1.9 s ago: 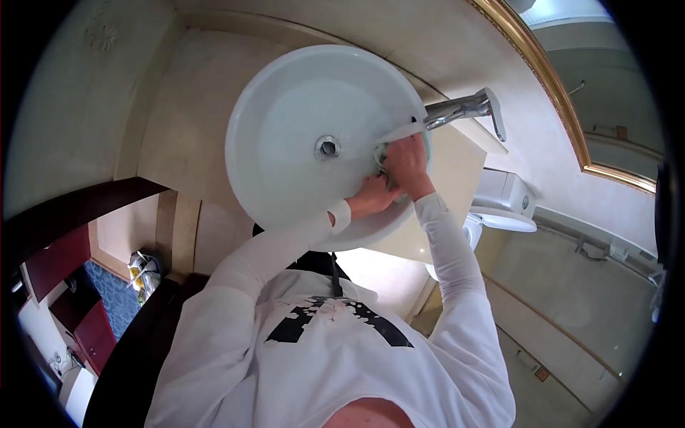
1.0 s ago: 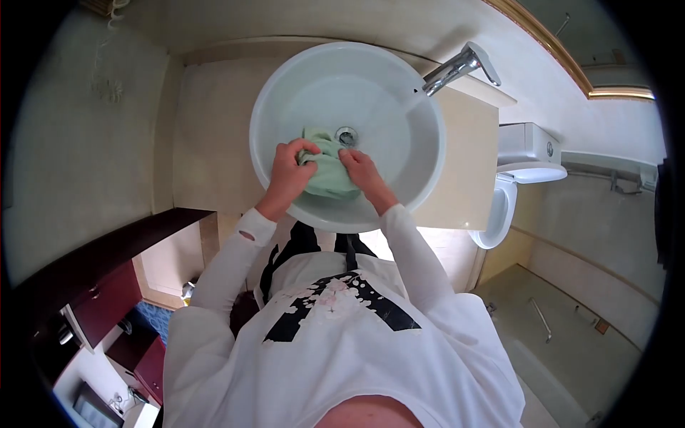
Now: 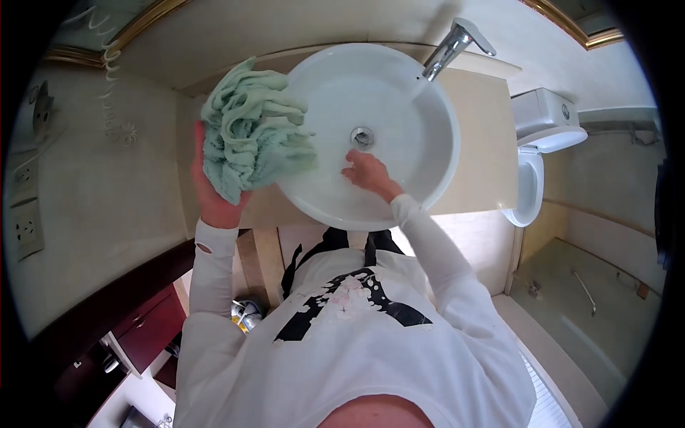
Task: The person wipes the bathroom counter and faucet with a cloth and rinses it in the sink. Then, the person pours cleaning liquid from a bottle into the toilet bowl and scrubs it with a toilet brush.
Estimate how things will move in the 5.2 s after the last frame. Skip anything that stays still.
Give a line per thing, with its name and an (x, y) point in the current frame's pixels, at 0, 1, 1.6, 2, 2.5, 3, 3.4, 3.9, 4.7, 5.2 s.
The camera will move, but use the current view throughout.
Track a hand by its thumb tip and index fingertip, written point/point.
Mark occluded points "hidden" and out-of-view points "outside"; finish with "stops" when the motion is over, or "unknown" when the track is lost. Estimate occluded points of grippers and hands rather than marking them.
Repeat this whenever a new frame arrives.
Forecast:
light green cloth: (253, 131) (360, 175) (358, 170) (333, 166) (326, 120) (294, 106) (297, 110) (282, 105) (259, 89) (297, 81)
left hand: (199, 129)/(231, 104) (300, 190)/(296, 178) (345, 197)/(336, 159) (336, 194)/(331, 149) (283, 120)/(296, 97) (242, 105)/(252, 54) (240, 108)/(257, 56) (226, 109)/(240, 67) (196, 105)/(203, 72) (241, 80)/(247, 57)
right hand: (348, 175)/(352, 162) (394, 178)/(387, 162) (389, 173)/(386, 157) (352, 166)/(349, 146) (391, 146)/(385, 140) (473, 55)/(438, 55) (346, 126)/(316, 132) (400, 148)/(394, 160) (352, 163)/(357, 150) (315, 134)/(322, 92)

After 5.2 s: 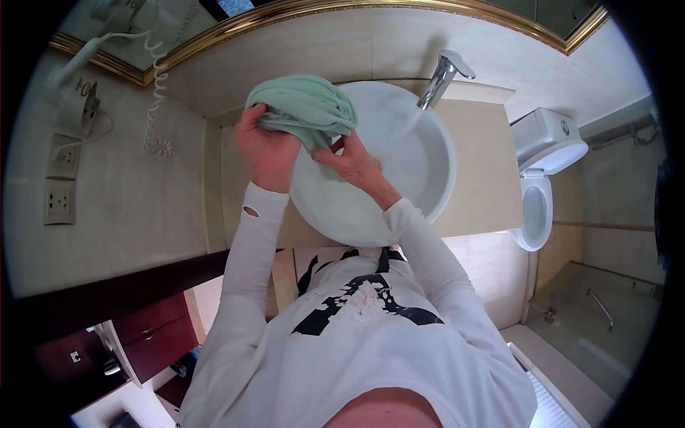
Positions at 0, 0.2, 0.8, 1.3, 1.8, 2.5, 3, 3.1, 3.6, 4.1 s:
light green cloth: (303, 109) (307, 119) (278, 117) (279, 116) (292, 121) (281, 119) (298, 132) (297, 132) (274, 128) (261, 128)
left hand: (260, 107)/(265, 90) (265, 105)/(272, 89) (234, 118)/(241, 98) (218, 107)/(232, 87) (232, 101)/(254, 87) (227, 104)/(249, 93) (240, 110)/(260, 100) (242, 110)/(261, 101) (218, 113)/(239, 100) (206, 120)/(225, 102)
right hand: (317, 151)/(324, 119) (326, 149)/(329, 145) (388, 179)/(394, 188) (340, 149)/(342, 145) (355, 139)/(350, 147) (370, 143)/(368, 122) (339, 147)/(340, 146) (352, 148)/(352, 151) (405, 142)/(400, 155) (377, 189)/(390, 178)

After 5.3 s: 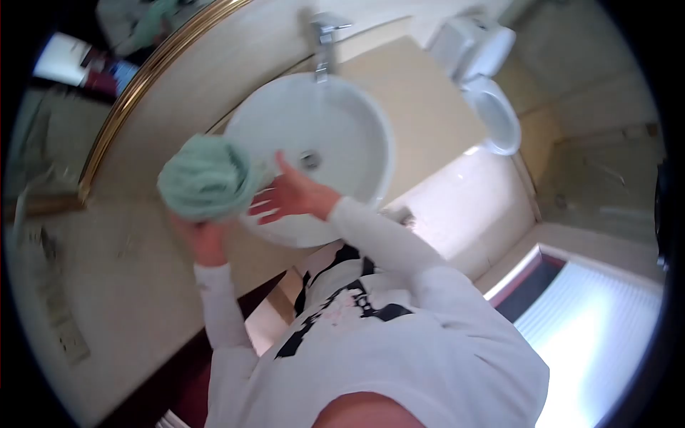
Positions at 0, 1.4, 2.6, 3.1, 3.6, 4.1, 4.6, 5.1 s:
light green cloth: (208, 179) (571, 99) (580, 74) (544, 65) (555, 60) (584, 84) (554, 92) (531, 82)
left hand: (179, 192)/(181, 171) (578, 82)/(575, 80) (579, 50)/(579, 54) (547, 57)/(538, 52) (541, 31)/(536, 35) (580, 64)/(576, 67) (549, 75)/(548, 79) (518, 70)/(523, 74)
right hand: (280, 150)/(253, 192) (580, 95)/(563, 87) (585, 68)/(572, 64) (541, 68)/(538, 60) (559, 57)/(545, 55) (590, 81)/(580, 83) (560, 91)/(552, 95) (543, 86)/(537, 89)

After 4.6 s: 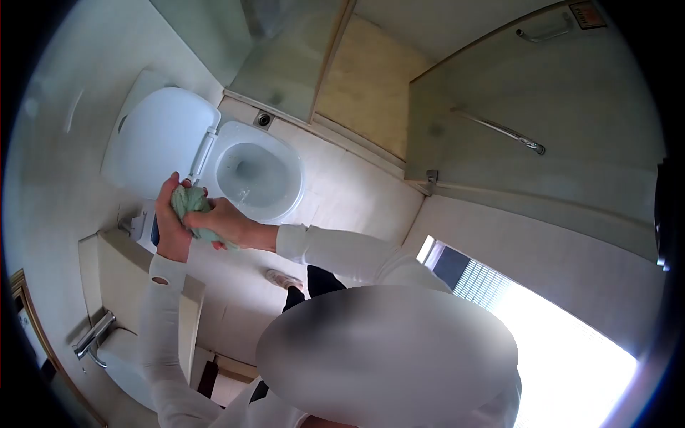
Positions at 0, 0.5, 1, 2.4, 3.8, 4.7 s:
light green cloth: (195, 211) (184, 192) (223, 199) (225, 425) outside outside
left hand: (175, 175)/(180, 183) (163, 188)/(175, 182) (199, 192)/(201, 184) outside/(217, 425) outside outside
right hand: (186, 222)/(193, 225) (188, 196)/(197, 195) (231, 217)/(231, 187) (207, 410)/(207, 406) outside outside

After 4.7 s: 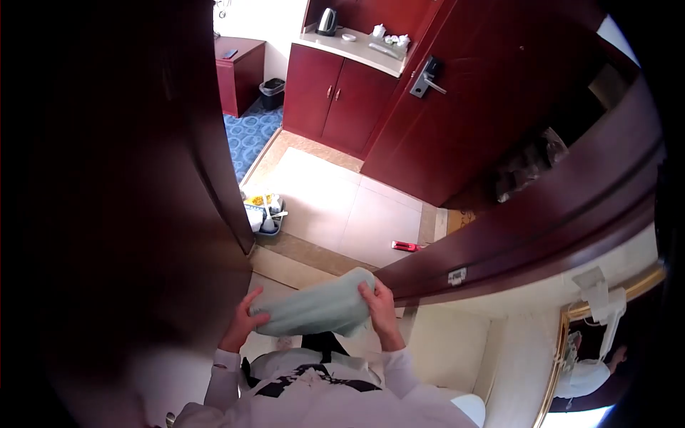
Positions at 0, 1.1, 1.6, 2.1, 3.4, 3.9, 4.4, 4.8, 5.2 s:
light green cloth: (316, 306) (347, 132) (324, 84) (362, 36) hidden hidden hidden hidden hidden
white cleaning liquid bottle: hidden hidden hidden hidden (271, 203) (274, 207) (305, 203) (340, 226) (371, 245)
white toilet brush: hidden hidden hidden hidden (265, 219) (265, 219) (267, 221) (274, 217) (276, 291)
left hand: (263, 308)/(261, 287) (338, 115)/(340, 131) (325, 77)/(319, 82) (337, 72)/(333, 74) (288, 192)/(286, 206) (278, 206)/(273, 212) (311, 192)/(309, 209) (340, 216)/(346, 232) (359, 232)/(372, 250)
right hand: (364, 284)/(358, 278) (349, 122)/(343, 122) (335, 83)/(322, 90) (361, 34)/(365, 32) (306, 138)/(307, 140) (284, 158)/(284, 160) (265, 205)/(261, 209) (279, 192)/(274, 193) (285, 240)/(288, 239)

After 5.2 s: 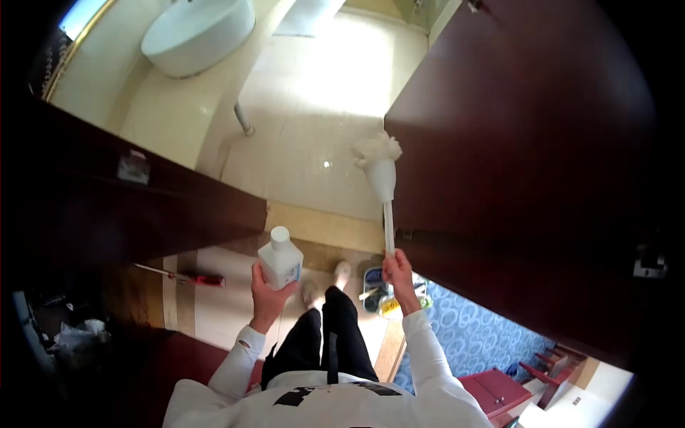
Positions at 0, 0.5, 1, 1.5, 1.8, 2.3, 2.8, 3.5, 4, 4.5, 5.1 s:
white cleaning liquid bottle: (280, 260) (294, 103) outside outside outside outside outside outside outside outside outside
white toilet brush: (383, 190) (411, 65) outside (421, 10) (415, 21) (421, 16) (418, 17) (416, 13) (412, 5) outside outside
left hand: (296, 282)/(272, 257) (324, 143)/(285, 127) (312, 15)/(282, 13) outside outside outside outside/(312, 4) outside outside outside outside
right hand: (390, 252)/(384, 255) (421, 102)/(410, 118) outside (423, 17)/(424, 30) (420, 26)/(419, 33) (427, 19)/(427, 23) (426, 16)/(426, 18) (427, 11)/(430, 12) (423, 4)/(427, 6) outside/(426, 1) outside

